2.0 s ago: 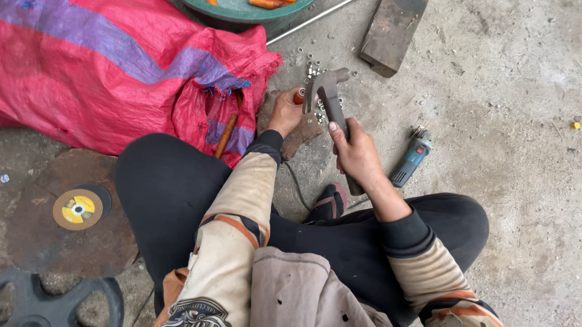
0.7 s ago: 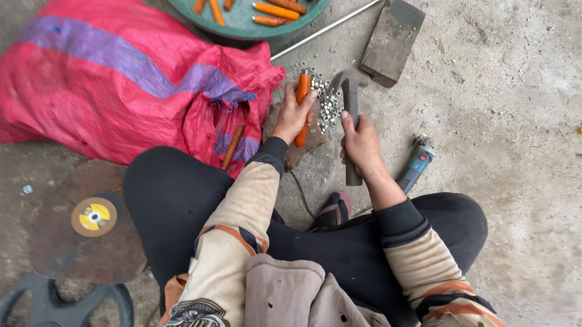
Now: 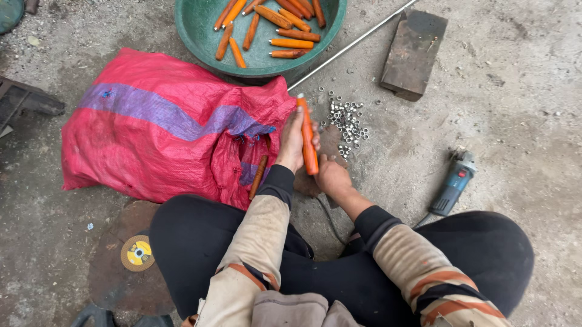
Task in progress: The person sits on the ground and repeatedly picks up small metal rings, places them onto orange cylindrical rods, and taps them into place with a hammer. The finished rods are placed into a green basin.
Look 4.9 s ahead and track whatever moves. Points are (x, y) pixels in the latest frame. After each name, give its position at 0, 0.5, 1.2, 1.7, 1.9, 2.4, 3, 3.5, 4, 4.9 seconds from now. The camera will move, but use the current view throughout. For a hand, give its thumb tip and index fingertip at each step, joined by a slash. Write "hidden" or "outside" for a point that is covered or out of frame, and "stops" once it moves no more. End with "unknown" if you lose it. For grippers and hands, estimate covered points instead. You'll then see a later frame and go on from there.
claw hammer: (326, 182) (315, 190) stops
orange wooden rod: (307, 135) (290, 54) hidden hidden hidden hidden hidden hidden hidden hidden
orange wooden rod: hidden hidden hidden hidden hidden hidden (213, 191) (259, 192) (288, 159) (330, 173)
small metal ring: hidden hidden hidden (351, 134) (353, 141) (359, 168) (352, 155) (335, 149) (341, 137) (368, 162)
red woven sack with purple stripe: (173, 129) (173, 129) (173, 129) (181, 145) (176, 151) (179, 157) (180, 141) (186, 148) stops
left hand: (297, 110)/(309, 113) (269, 56)/(278, 57) (249, 193)/(234, 190) (218, 166)/(212, 167) (223, 171)/(216, 169) (270, 194)/(257, 185) (208, 173)/(197, 165) (265, 193)/(257, 192) (289, 165)/(287, 161) (337, 185)/(327, 167)
right hand: (318, 165)/(324, 160) (348, 152)/(353, 155) (346, 150)/(349, 145) (350, 135)/(356, 135) (343, 125)/(349, 116) (357, 166)/(364, 158) (353, 161)/(358, 150) (335, 152)/(338, 144) (346, 137)/(345, 131) (367, 167)/(366, 154)

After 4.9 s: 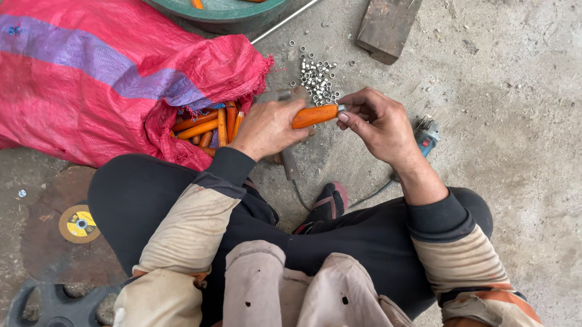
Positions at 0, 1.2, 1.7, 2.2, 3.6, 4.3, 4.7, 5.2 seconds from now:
claw hammer: (286, 154) (361, 94) (328, 116) (327, 122) (364, 97) (333, 119) (352, 103) (358, 108)
orange wooden rod: (302, 119) (296, 89) (312, 97) (312, 100) (311, 84) (317, 91) (316, 90) (306, 100)
small metal ring: (341, 109) (302, 73) hidden hidden (318, 72) (322, 77) (324, 79) (314, 62)
left hand: (308, 133)/(299, 113) (319, 86)/(312, 85) (325, 96)/(321, 83) (324, 100)/(322, 82) (330, 83)/(327, 81) (328, 94)/(329, 80) (331, 90)/(327, 80) (328, 75)/(322, 74)
right hand: (339, 114)/(339, 100) (351, 114)/(366, 100) (323, 124)/(340, 115) (321, 132)/(340, 124) (356, 118)/(371, 111) (329, 128)/(349, 124) (340, 117)/(361, 112) (347, 108)/(358, 122)

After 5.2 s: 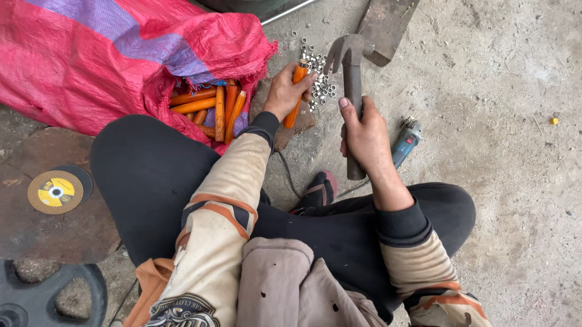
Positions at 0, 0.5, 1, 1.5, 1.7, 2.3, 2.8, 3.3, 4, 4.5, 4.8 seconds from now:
claw hammer: (353, 98) (349, 95) (333, 105) (356, 97) (354, 98) (321, 117) (321, 118) (320, 120) (344, 109) (321, 120) (345, 105)
orange wooden rod: (296, 95) (299, 89) (298, 85) (298, 94) (302, 78) (292, 101) (294, 103) (292, 101) (295, 86) (296, 104) (298, 98)
small metal ring: (303, 64) (302, 84) (304, 72) (307, 58) (306, 62) hidden hidden hidden (298, 78) (300, 87) (302, 92)
left hand: (316, 76)/(308, 76) (314, 90)/(308, 89) (312, 83)/(309, 74) (320, 71)/(311, 72) (319, 74)/(310, 72) (308, 100)/(309, 85) (310, 102)/(309, 98) (310, 102)/(310, 90) (309, 88)/(305, 85) (309, 104)/(305, 93) (308, 104)/(305, 101)
right hand: (340, 99)/(347, 114) (336, 110)/(346, 114) (324, 120)/(339, 124) (345, 104)/(351, 115) (342, 106)/(350, 116) (310, 124)/(326, 125) (312, 127)/(330, 128) (313, 131)/(332, 127) (330, 117)/(342, 126) (322, 125)/(339, 122) (332, 126)/(344, 132)

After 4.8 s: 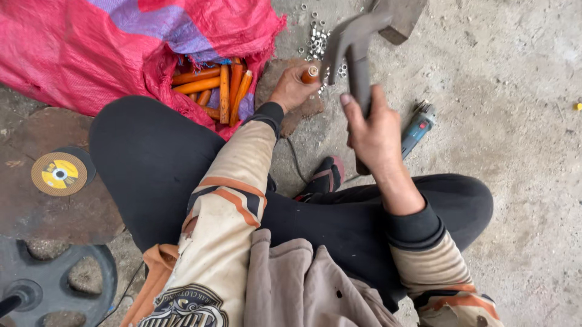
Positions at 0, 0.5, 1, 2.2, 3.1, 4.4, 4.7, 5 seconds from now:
claw hammer: (360, 86) (354, 86) (357, 91) (318, 108) (378, 83) (322, 103) (338, 86) (328, 97)
orange wooden rod: (308, 77) (303, 71) (296, 74) (293, 88) (314, 68) (296, 86) (297, 75) (296, 68)
small metal ring: (313, 71) (307, 63) (306, 35) hidden (319, 64) hidden (301, 70) (306, 58)
left hand: (320, 83)/(316, 81) (313, 81)/(315, 72) (317, 59)/(303, 45) (320, 81)/(318, 69) (336, 71)/(323, 70) (307, 85)/(312, 69) (310, 80)/(313, 71) (309, 76)/(298, 52)
right hand: (344, 109)/(357, 115) (339, 105)/(354, 109) (345, 92)/(350, 105) (311, 113)/(330, 109) (363, 81)/(366, 94) (310, 109)/(331, 109) (323, 104)/(340, 107) (318, 103)/(336, 106)

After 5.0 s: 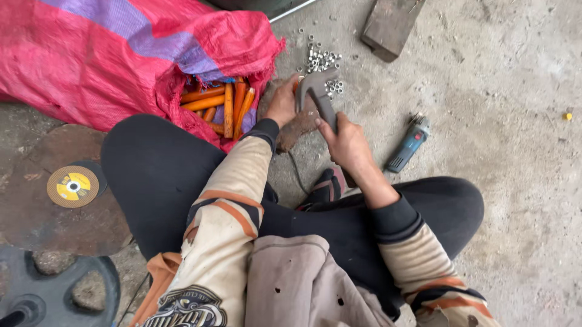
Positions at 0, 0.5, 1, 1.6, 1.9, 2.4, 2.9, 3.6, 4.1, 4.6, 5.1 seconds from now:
claw hammer: (327, 116) (354, 125) (349, 124) (354, 120) (356, 113) (355, 102) (343, 118) (297, 154) (297, 151) (380, 96) (357, 117)
orange wooden rod: (297, 91) (312, 95) (320, 102) (301, 89) (303, 90) (302, 90) (301, 92) (307, 92) (307, 97) (305, 69) (277, 66)
small metal ring: (306, 81) (319, 53) (334, 53) (305, 57) (307, 84) (305, 84) (305, 83) (312, 45) (316, 48) (324, 56) (328, 58)
left hand: (310, 97)/(299, 76) (325, 67)/(323, 55) (321, 56)/(349, 59) (325, 69)/(317, 69) (319, 92)/(313, 89) (315, 95)/(313, 91) (312, 97)/(310, 88) (324, 74)/(316, 70) (320, 70)/(324, 76) (324, 73)/(316, 59) (316, 85)/(307, 67)
right hand: (318, 121)/(335, 124) (351, 108)/(345, 125) (346, 108)/(339, 124) (350, 109)/(344, 123) (347, 111)/(351, 123) (341, 119)/(354, 125) (333, 117)/(341, 129) (282, 130)/(292, 133) (285, 131)/(295, 128) (378, 103)/(373, 108) (351, 131)/(349, 138)

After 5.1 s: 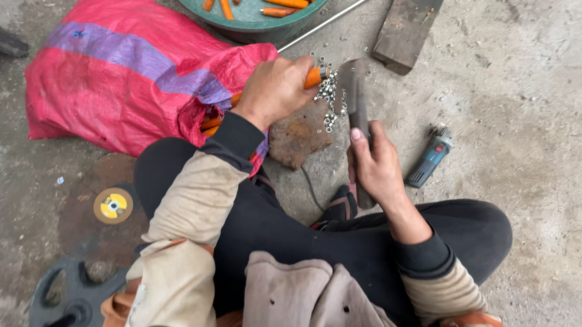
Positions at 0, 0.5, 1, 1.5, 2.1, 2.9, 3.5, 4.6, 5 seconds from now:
claw hammer: (358, 125) (339, 145) (369, 129) (358, 135) (359, 138) (363, 140) (381, 132) (308, 167) (333, 122)
orange wooden rod: (277, 88) (272, 112) (284, 114) (279, 108) (284, 111) (278, 134) (283, 113) (278, 130) (273, 126)
small metal ring: (324, 74) (318, 76) (313, 77) (295, 89) (307, 98) (302, 94) (310, 97) (289, 78) (300, 87)
left hand: (315, 100)/(306, 85) (313, 104)/(313, 91) (315, 104)/(303, 81) (303, 108)/(284, 90) (301, 113)/(291, 100) (307, 123)/(299, 108) (305, 117)/(296, 106) (280, 96)/(301, 106) (294, 110)/(290, 100)
right hand: (352, 139)/(354, 146) (338, 151)/(346, 155) (366, 133)/(363, 146) (355, 139)/(351, 149) (359, 142)/(355, 151) (363, 137)/(357, 149) (376, 138)/(368, 147) (297, 152)/(309, 150) (328, 121)/(329, 122)

